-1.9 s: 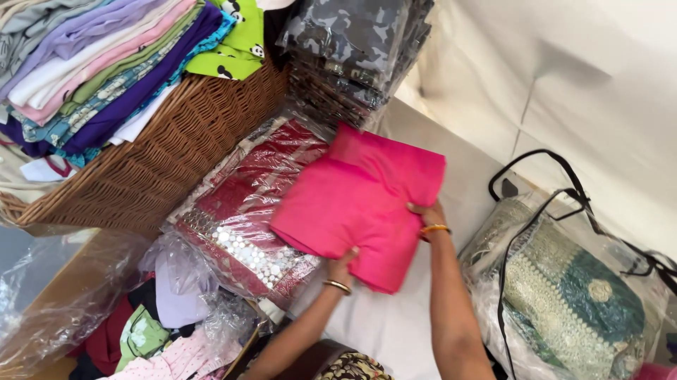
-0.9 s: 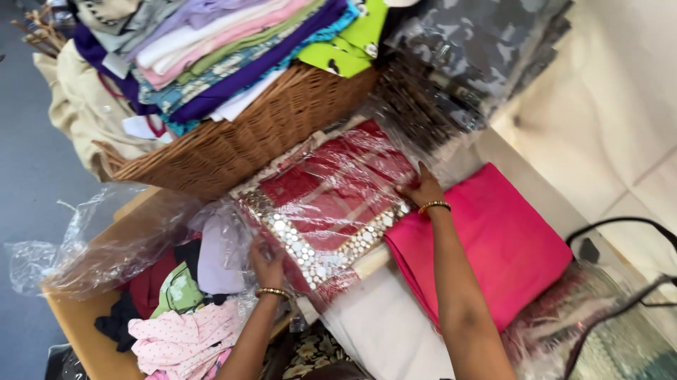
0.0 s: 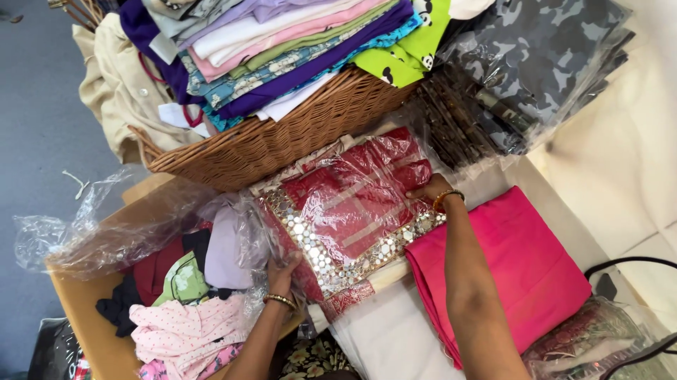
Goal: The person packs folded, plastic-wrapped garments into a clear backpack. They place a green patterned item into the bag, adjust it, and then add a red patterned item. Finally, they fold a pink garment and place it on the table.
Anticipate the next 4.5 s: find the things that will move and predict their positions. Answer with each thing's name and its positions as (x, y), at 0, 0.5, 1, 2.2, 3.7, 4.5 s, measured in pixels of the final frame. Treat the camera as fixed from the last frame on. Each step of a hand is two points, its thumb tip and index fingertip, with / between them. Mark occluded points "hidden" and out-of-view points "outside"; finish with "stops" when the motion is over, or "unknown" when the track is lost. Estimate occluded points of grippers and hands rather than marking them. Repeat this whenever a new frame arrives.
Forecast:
plastic-wrapped red garment with mirror border: (347, 211) (338, 222) outside outside outside outside
clear backpack with black trim: (603, 343) (603, 343) (603, 343) (603, 343) outside outside
left hand: (298, 255)/(282, 246) (281, 257)/(272, 251) unknown
right hand: (407, 197)/(412, 187) (380, 196)/(401, 190) (547, 340)/(570, 316) outside outside/(574, 377) outside

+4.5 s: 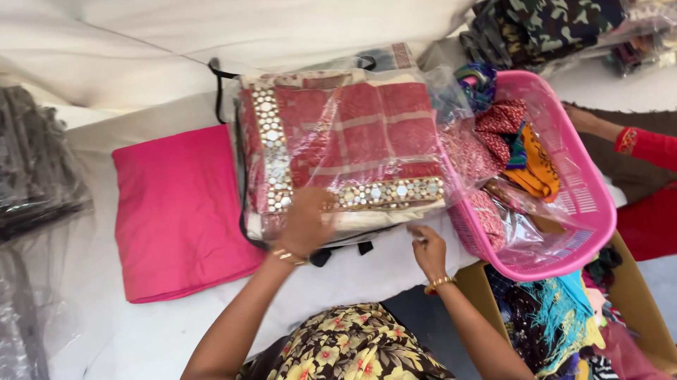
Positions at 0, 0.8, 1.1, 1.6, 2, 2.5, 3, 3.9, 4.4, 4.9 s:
plastic-wrapped red garment with mirror border: (341, 153) (333, 149) (333, 158) (320, 160) (326, 162) (315, 159) (305, 154) (313, 165) stops
clear backpack with black trim: (333, 169) (340, 162) (338, 164) (333, 164) (329, 167) (321, 163) (319, 156) (318, 170) (311, 175) (322, 166)
left hand: (336, 218)/(332, 203) (397, 198)/(421, 175) (398, 214)/(414, 200) (396, 209)/(400, 199) (403, 190)/(412, 178) (405, 151)/(406, 136) (388, 159)/(379, 145) (386, 120)/(384, 108) (386, 126)/(386, 109) (387, 105)/(382, 104)
right hand: (412, 238)/(408, 230) (415, 212)/(410, 211) (417, 215)/(417, 216) (421, 210)/(416, 208) (422, 206)/(418, 202) (425, 175)/(418, 174) (424, 157)/(420, 156) (416, 127)/(417, 115) (403, 105)/(407, 101) (394, 74)/(399, 73)

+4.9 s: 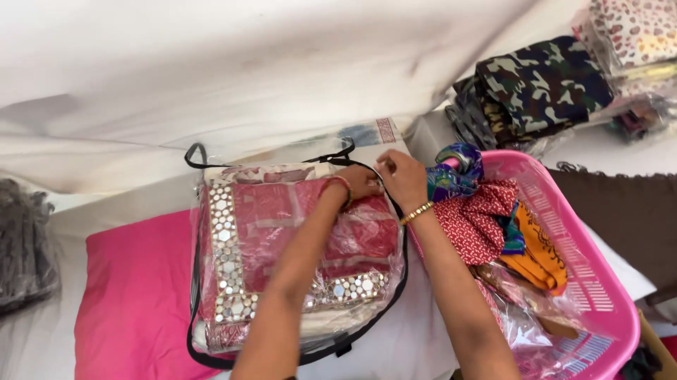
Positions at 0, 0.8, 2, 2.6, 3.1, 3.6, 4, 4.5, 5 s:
plastic-wrapped red garment with mirror border: (298, 253) (297, 256) (262, 227) (240, 259) (274, 232) (274, 232) (274, 232) (285, 201) (279, 204)
clear backpack with black trim: (298, 260) (314, 264) (323, 255) (339, 254) (336, 246) (327, 234) (318, 205) (295, 207) (288, 214)
left hand: (376, 186)/(373, 181) (290, 178)/(279, 189) (261, 157)/(262, 156) (240, 148)/(246, 158) (240, 172)/(223, 158) (204, 207)/(201, 205) (222, 179)/(213, 164) (372, 217)/(384, 178) (374, 213)/(381, 173)
right hand: (374, 165)/(381, 163) (344, 191)/(353, 183) (264, 227)/(264, 190) (234, 251)/(232, 204) (274, 215)/(274, 192) (426, 156)/(433, 157) (409, 157)/(413, 147) (411, 173)/(415, 170) (407, 223)/(399, 222)

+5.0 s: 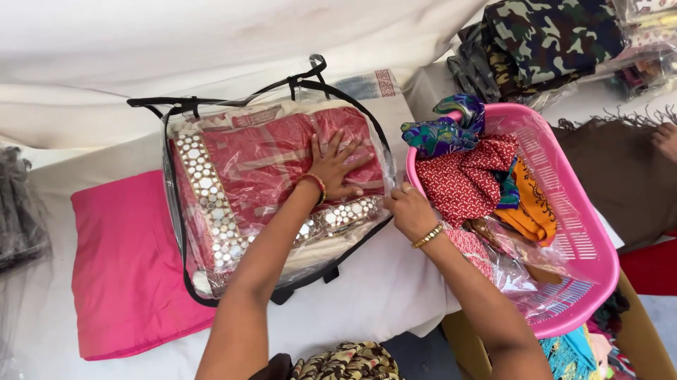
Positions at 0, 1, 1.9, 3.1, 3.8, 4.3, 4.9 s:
plastic-wrapped red garment with mirror border: (277, 192) (287, 173) (317, 180) (317, 191) (297, 188) (287, 186) (285, 190)
clear backpack with black trim: (277, 198) (288, 192) (288, 192) (288, 192) (292, 196) (284, 193) (285, 199)
left hand: (364, 198)/(371, 157) (373, 148)/(367, 138) (365, 140)/(336, 136) (365, 127)/(339, 127) (364, 148)/(361, 134) (375, 219)/(382, 197) (342, 151)/(333, 120)
right hand: (396, 208)/(388, 207) (363, 216)/(371, 199) (341, 205)/(361, 177) (348, 205)/(368, 170) (389, 206)/(401, 188) (392, 200)/(396, 183) (378, 206)/(374, 201)

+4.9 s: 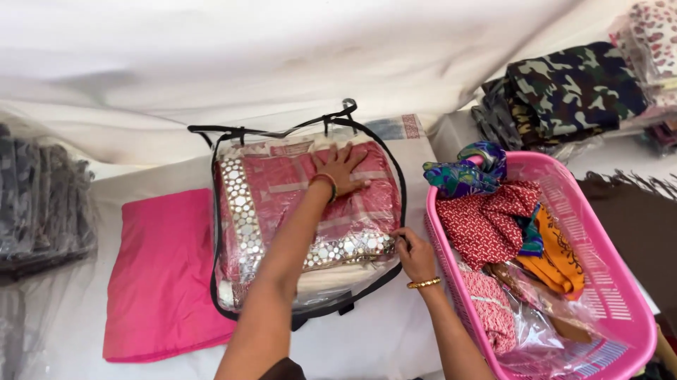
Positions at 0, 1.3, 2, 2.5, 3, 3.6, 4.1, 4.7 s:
plastic-wrapped red garment with mirror border: (307, 216) (326, 179) stops
clear backpack with black trim: (307, 224) (325, 222) (317, 168) (317, 187) stops
left hand: (366, 180)/(360, 149) (223, 156)/(220, 157) (195, 182)/(189, 174) (167, 327)/(156, 329) (152, 379)/(127, 366) outside/(240, 360) outside outside
right hand: (399, 239)/(395, 232) (401, 150)/(405, 145) (407, 166)/(409, 168) (302, 287)/(305, 268) (302, 252)/(317, 237) (224, 360)/(213, 317) (228, 359)/(213, 341) (179, 316)/(137, 323)

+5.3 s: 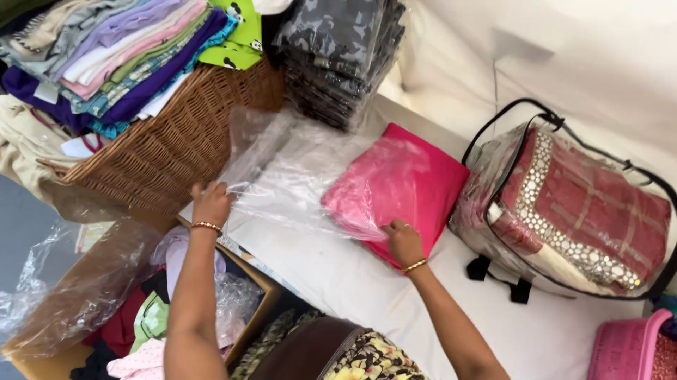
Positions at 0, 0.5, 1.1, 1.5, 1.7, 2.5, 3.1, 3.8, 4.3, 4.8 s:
folded pink garment: (398, 192) (398, 192) (406, 201) (408, 205) (407, 201) (410, 204) (403, 217) (429, 258) (452, 299) (433, 309)
empty clear plastic cover: (312, 179) (316, 205) (283, 199) (280, 204) stops
left hand: (228, 199)/(232, 200) (345, 246)/(354, 237) (353, 210)/(340, 213) (363, 202)/(352, 190) (364, 214)/(358, 207) (373, 201)/(375, 205) (374, 217)/(379, 219) (425, 298)/(426, 279) (415, 285)/(420, 281) (393, 278)/(385, 245)
right hand: (387, 232)/(383, 228) (399, 247)/(407, 241) (427, 241)/(424, 248) (426, 242)/(427, 246) (424, 243)/(421, 246) (434, 237)/(434, 241) (428, 238)/(422, 241) (446, 292)/(435, 284) (462, 331)/(486, 335) (435, 321)/(467, 324)

